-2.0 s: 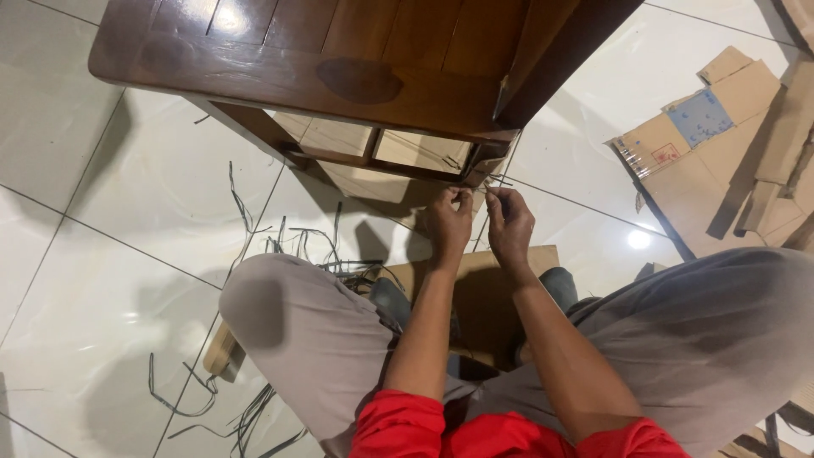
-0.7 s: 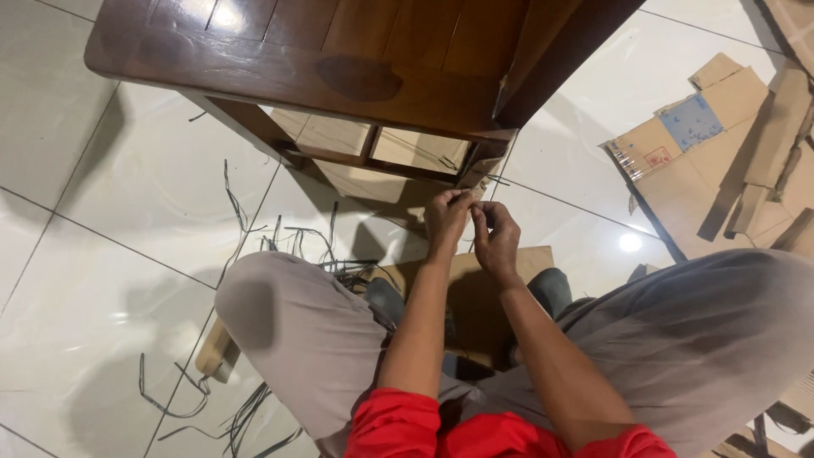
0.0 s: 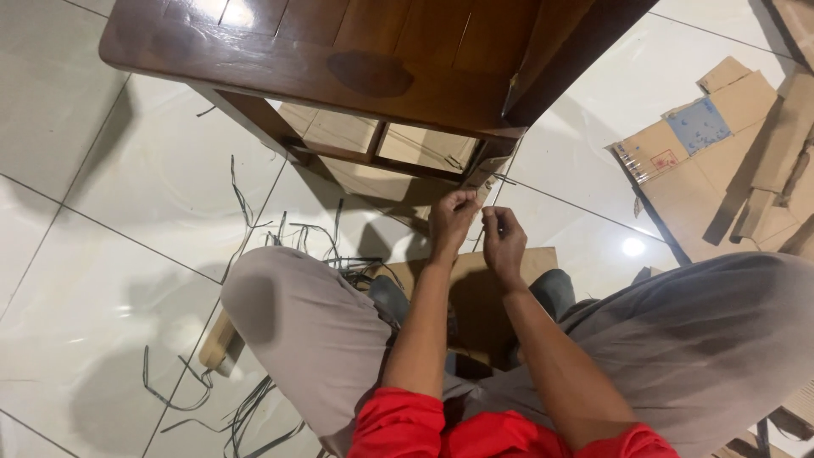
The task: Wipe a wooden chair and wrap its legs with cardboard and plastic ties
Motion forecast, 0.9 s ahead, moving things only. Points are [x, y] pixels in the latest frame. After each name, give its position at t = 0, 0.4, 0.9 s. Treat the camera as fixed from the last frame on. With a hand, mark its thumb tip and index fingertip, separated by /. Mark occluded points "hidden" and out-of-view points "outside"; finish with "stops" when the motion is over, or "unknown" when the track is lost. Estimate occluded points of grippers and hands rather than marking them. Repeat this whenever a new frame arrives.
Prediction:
thin black plastic tie: [481, 206] [473, 227] [445, 247]
left hand: [480, 202]/[476, 198] [459, 219]/[457, 216] [427, 240]/[426, 236]
right hand: [489, 210]/[486, 214] [491, 226]/[489, 231] [458, 246]/[459, 246]

